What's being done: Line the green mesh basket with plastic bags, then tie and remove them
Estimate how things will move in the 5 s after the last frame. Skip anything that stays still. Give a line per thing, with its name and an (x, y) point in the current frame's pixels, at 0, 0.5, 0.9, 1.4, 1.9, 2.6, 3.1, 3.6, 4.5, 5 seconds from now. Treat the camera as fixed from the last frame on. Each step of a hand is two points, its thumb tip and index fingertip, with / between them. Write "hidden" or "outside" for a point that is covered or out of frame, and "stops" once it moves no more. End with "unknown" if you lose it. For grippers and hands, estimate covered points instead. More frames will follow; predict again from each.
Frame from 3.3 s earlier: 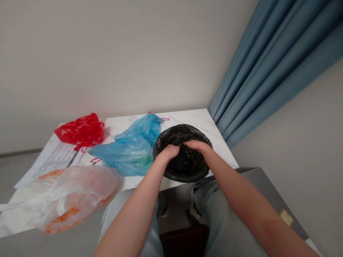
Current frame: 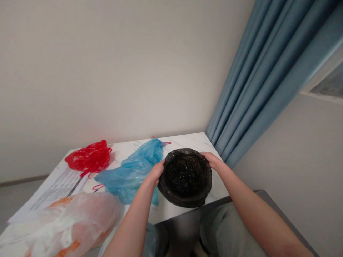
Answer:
right hand: (198, 155)/(196, 158) (194, 163)/(192, 164) (195, 164)/(194, 164) (201, 153)/(202, 154) (205, 147)/(199, 149) (192, 152)/(189, 149) (211, 156)/(209, 156) (214, 184)/(214, 179) (209, 172)/(208, 169) (211, 152)/(207, 157)

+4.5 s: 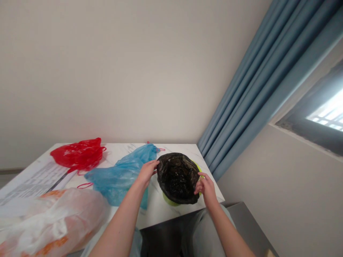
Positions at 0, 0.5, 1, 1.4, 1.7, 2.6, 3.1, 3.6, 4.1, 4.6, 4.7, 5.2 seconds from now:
black plastic bag: (178, 178) (179, 179) (177, 178) (179, 177) (178, 177) (180, 172) (183, 177) (183, 176) (183, 175) (182, 178) (182, 178) (188, 178)
left hand: (160, 163)/(160, 164) (163, 189)/(163, 193) (165, 190)/(163, 195) (166, 190)/(166, 193) (163, 188)/(163, 189) (152, 173)/(155, 176) (142, 175)/(144, 177) (143, 170)/(145, 170) (152, 168)/(150, 161) (159, 169)/(148, 162) (158, 170)/(147, 163) (177, 177)/(177, 167)
right hand: (200, 178)/(199, 175) (202, 161)/(199, 165) (191, 165)/(190, 169) (193, 165)/(192, 167) (190, 166)/(191, 172) (202, 164)/(202, 166) (214, 164)/(214, 166) (213, 164)/(211, 161) (216, 162)/(212, 160) (212, 164)/(214, 165) (212, 163)/(213, 166) (200, 160)/(199, 160)

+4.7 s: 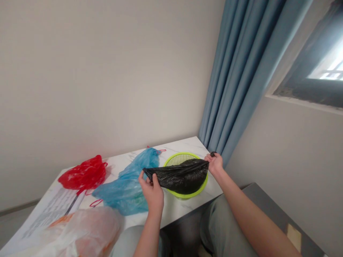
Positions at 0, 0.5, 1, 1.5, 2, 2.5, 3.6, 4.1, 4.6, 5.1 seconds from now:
black plastic bag: (183, 176) (187, 176) (185, 182) (183, 184) (181, 182) (183, 182) (180, 180) (180, 181) (180, 179) (182, 177)
left hand: (154, 174)/(144, 170) (174, 177)/(173, 168) (180, 175)/(181, 168) (176, 172)/(175, 167) (172, 171)/(171, 172) (177, 173)/(179, 169) (172, 174)/(175, 170) (177, 174)/(177, 170) (173, 169)/(172, 167) (169, 168)/(169, 167)
right hand: (212, 152)/(213, 155) (197, 154)/(197, 153) (179, 167)/(176, 171) (176, 169)/(174, 174) (178, 166)/(175, 166) (179, 167)/(177, 165) (178, 170)/(175, 172) (179, 171)/(177, 174) (179, 168)/(177, 173) (186, 165)/(186, 171)

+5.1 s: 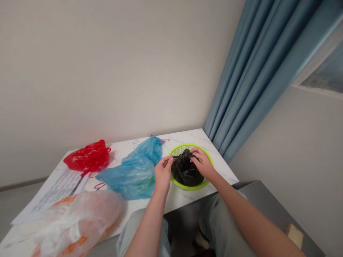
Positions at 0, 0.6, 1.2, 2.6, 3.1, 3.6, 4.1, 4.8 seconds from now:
black plastic bag: (186, 169) (191, 163) (190, 158) (188, 166) (161, 157) (50, 160) (71, 182) (71, 182)
left hand: (174, 158)/(174, 158) (166, 158)/(166, 157) (165, 156)/(164, 156) (192, 168)/(185, 155) (154, 157)/(148, 150) (54, 159)/(5, 164) (146, 152)/(139, 145) (157, 151)/(155, 152)
right hand: (191, 157)/(191, 163) (215, 158)/(215, 164) (222, 152)/(219, 157) unknown

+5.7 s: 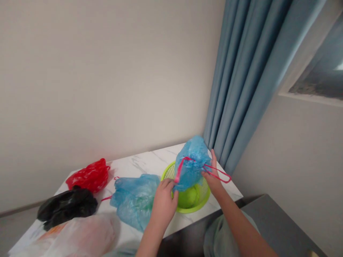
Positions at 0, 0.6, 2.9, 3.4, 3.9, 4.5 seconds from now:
green mesh basket: (186, 191) (186, 191) (194, 200) (193, 199) (193, 195) (170, 177)
blue plastic bag with red drawstring: (192, 162) (183, 181) (193, 190) (185, 187) (180, 190) (171, 183)
left hand: (176, 190)/(180, 186) (166, 201)/(159, 189) (174, 214)/(178, 203) (173, 212)/(176, 201) (176, 212)/(179, 203) (170, 202)/(167, 192)
right hand: (201, 170)/(213, 150) (191, 176)/(190, 166) (187, 188)/(191, 187) (189, 169)/(185, 166) (173, 179)/(172, 177) (167, 198)/(166, 198)

